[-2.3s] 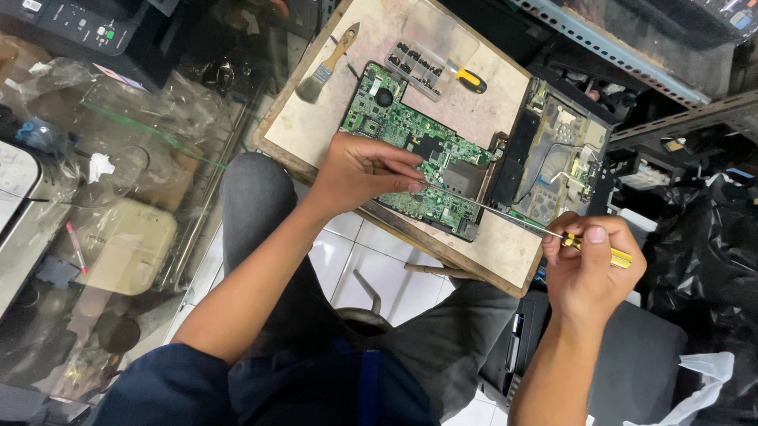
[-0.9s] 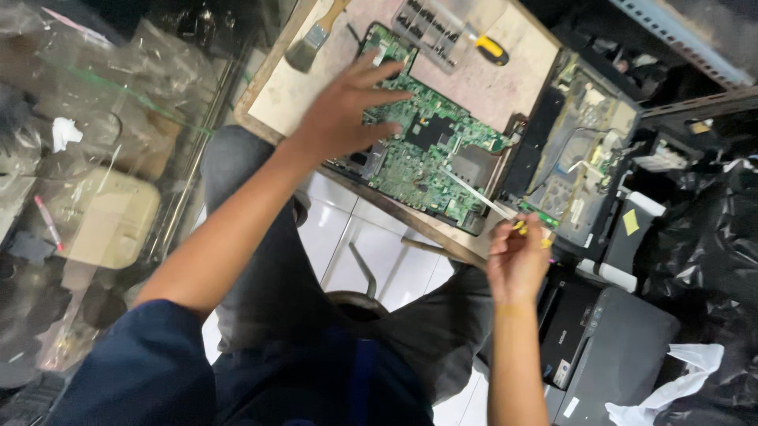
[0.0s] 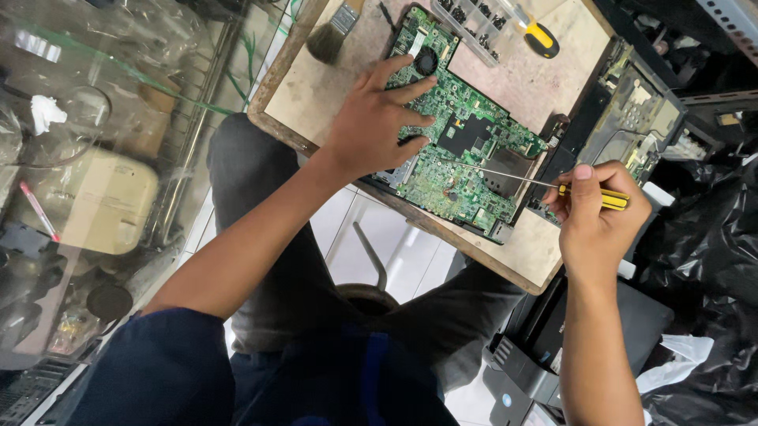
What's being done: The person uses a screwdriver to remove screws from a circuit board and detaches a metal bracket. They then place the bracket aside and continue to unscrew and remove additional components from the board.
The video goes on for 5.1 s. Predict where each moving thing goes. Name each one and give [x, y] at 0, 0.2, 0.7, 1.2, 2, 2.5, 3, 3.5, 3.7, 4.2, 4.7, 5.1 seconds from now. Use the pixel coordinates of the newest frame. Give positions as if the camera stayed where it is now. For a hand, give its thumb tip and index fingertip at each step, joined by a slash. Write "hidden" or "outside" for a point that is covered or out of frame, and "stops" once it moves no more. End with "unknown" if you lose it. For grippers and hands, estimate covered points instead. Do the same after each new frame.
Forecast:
long yellow-handled screwdriver: [561, 189] [554, 182] [544, 175] [535, 174] [551, 180] [549, 181] [562, 187] [570, 226] [568, 234] [601, 268] [583, 306] [586, 314]
left hand: [427, 141]/[432, 123] [425, 141]/[430, 123] [427, 140]/[432, 122] [426, 142]/[431, 124] [439, 154]/[428, 149] [440, 157]/[425, 150] [433, 155]/[429, 151] [418, 142]/[415, 157] [435, 141]/[431, 163] [463, 121]/[458, 123] [495, 166]/[499, 164] [498, 179]/[500, 175]
right hand: [583, 163]/[571, 188] [573, 153]/[565, 183] [560, 146]/[555, 175] [541, 147]/[540, 176] [570, 151]/[566, 182] [567, 152]/[564, 181] [583, 161]/[578, 190] [592, 206]/[576, 228] [591, 217]/[577, 240] [635, 274]/[603, 278] [619, 329]/[589, 311] [626, 339]/[594, 321]

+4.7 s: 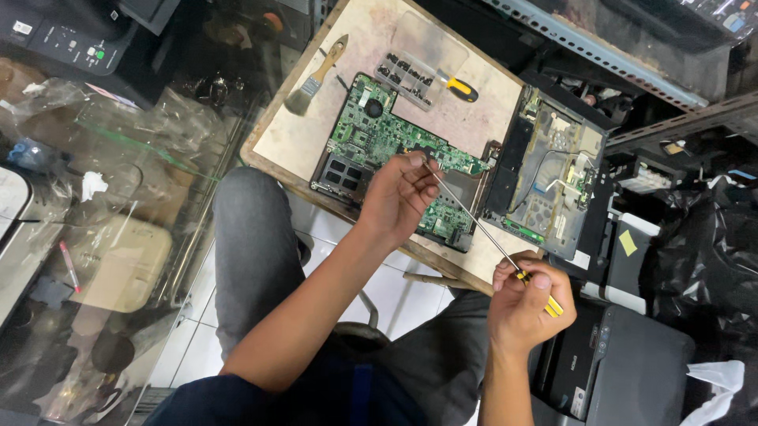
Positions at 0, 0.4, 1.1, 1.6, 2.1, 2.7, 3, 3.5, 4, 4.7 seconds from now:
long yellow-handled screwdriver: [514, 265] [515, 269] [510, 219] [503, 192] [507, 194] [500, 197] [480, 193] [479, 178] [465, 180] [465, 183]
left hand: [419, 161]/[424, 161] [419, 166]/[422, 165] [398, 156]/[401, 151] [394, 177]/[396, 151] [405, 167]/[405, 162] [406, 169]/[402, 170] [404, 175]/[394, 180] [382, 163]/[391, 141] [388, 171]/[392, 146] [389, 170]/[391, 147]
right hand: [543, 275]/[524, 273] [546, 278]/[526, 277] [534, 208]/[518, 216] [516, 173]/[506, 188] [524, 175]/[514, 193] [512, 178]/[503, 196] [488, 173]/[481, 192] [485, 156]/[477, 176] [469, 162]/[466, 181] [469, 164]/[465, 183]

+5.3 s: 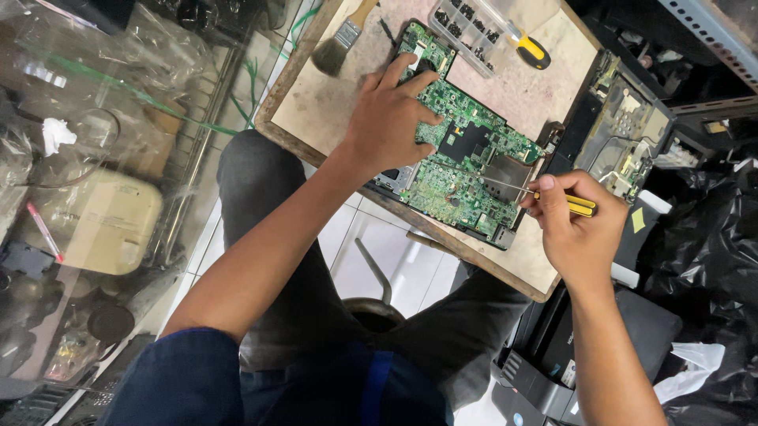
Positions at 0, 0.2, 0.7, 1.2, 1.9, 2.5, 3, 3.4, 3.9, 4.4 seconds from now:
long yellow-handled screwdriver: [538, 195] [535, 194] [542, 178] [531, 155] [529, 125] [503, 137] [496, 138] [519, 139] [487, 151] [497, 157]
left hand: [433, 151]/[438, 120] [431, 150]/[438, 122] [435, 134]/[453, 117] [474, 161]/[480, 168] [485, 149]/[485, 157] [492, 153]/[494, 144] [490, 147]/[478, 153] [479, 147]/[449, 155] [483, 154]/[487, 157] [394, 115]/[394, 83]
right hand: [547, 175]/[536, 194] [544, 174]/[534, 194] [515, 153]/[511, 186] [507, 148]/[502, 150] [528, 137]/[531, 123] [528, 107]/[532, 102] [511, 119]/[525, 117] [505, 142]/[523, 150] [502, 146]/[506, 128] [534, 144]/[539, 136]

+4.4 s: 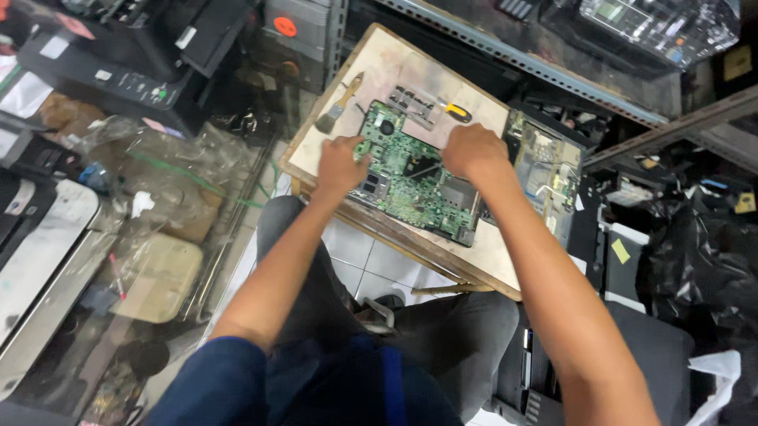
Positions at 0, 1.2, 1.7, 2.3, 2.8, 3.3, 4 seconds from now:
long yellow-handled screwdriver: [436, 167] [419, 138] [437, 128] [432, 128] [435, 124] [436, 122] hidden
left hand: [368, 157]/[365, 137] [414, 155]/[407, 174] [422, 155]/[421, 170] [416, 145]/[419, 164] [416, 137]/[420, 158] [420, 141]/[419, 168] [408, 185]/[407, 166]
right hand: [455, 152]/[461, 150] [415, 143]/[416, 140] [424, 127]/[429, 131] [421, 125]/[430, 136] [434, 130]/[419, 113] [431, 121]/[432, 109] [448, 112]/[425, 140]

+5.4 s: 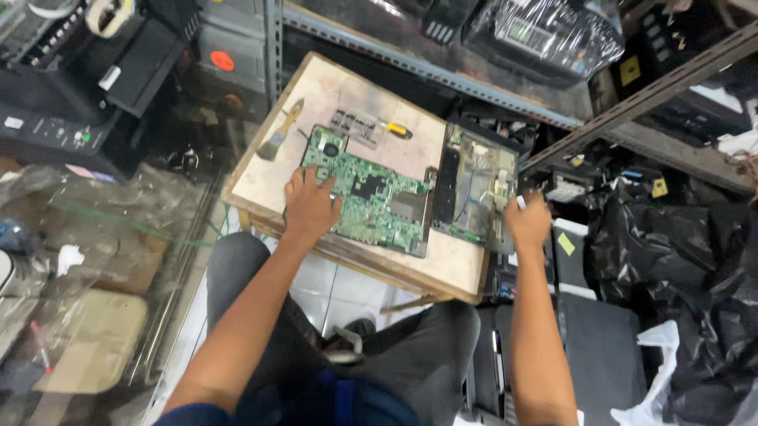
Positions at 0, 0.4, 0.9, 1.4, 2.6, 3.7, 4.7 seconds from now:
long yellow-handled screwdriver: hidden [515, 238] [529, 256] [547, 277] [436, 212] [549, 241] [545, 239]
green laptop motherboard: [366, 192] [366, 192] [366, 192] [366, 192] [365, 189] [456, 228] [466, 231]
gray laptop palmrest casing: [476, 186] [479, 190] [496, 196] [506, 207] [289, 129] [286, 178] [298, 200]
left hand: [338, 199]/[332, 181] [434, 209]/[438, 200] [454, 216]/[443, 191] [447, 201]/[438, 185] [222, 132]/[195, 117] [224, 181]/[217, 168] [249, 185]/[244, 179]
right hand: [515, 196]/[524, 198] [496, 231]/[513, 241] [515, 228]/[516, 236] [534, 251]/[532, 249] [416, 215]/[425, 217] [522, 236]/[524, 230] [519, 230]/[523, 231]

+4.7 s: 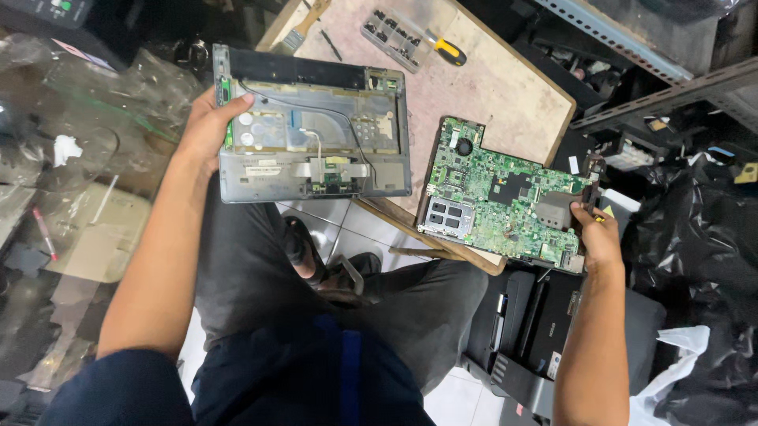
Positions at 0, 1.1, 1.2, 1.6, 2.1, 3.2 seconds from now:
long yellow-handled screwdriver: [596, 218] [703, 181] [675, 177] [637, 166] [547, 163] [537, 165]
green laptop motherboard: [503, 193] [557, 112] [543, 101] [505, 109] [483, 104] [469, 138]
gray laptop palmrest casing: [313, 125] [300, 96] stops
left hand: [254, 98]/[249, 90] [391, 87]/[388, 52] [411, 72]/[415, 59] [381, 46]/[393, 82] [344, 51]/[372, 86] [347, 67]/[379, 76]
right hand: [567, 202]/[572, 203] [682, 147]/[693, 155] [656, 144]/[661, 148] [632, 126]/[617, 159] [507, 132]/[540, 119] [532, 134]/[515, 143]

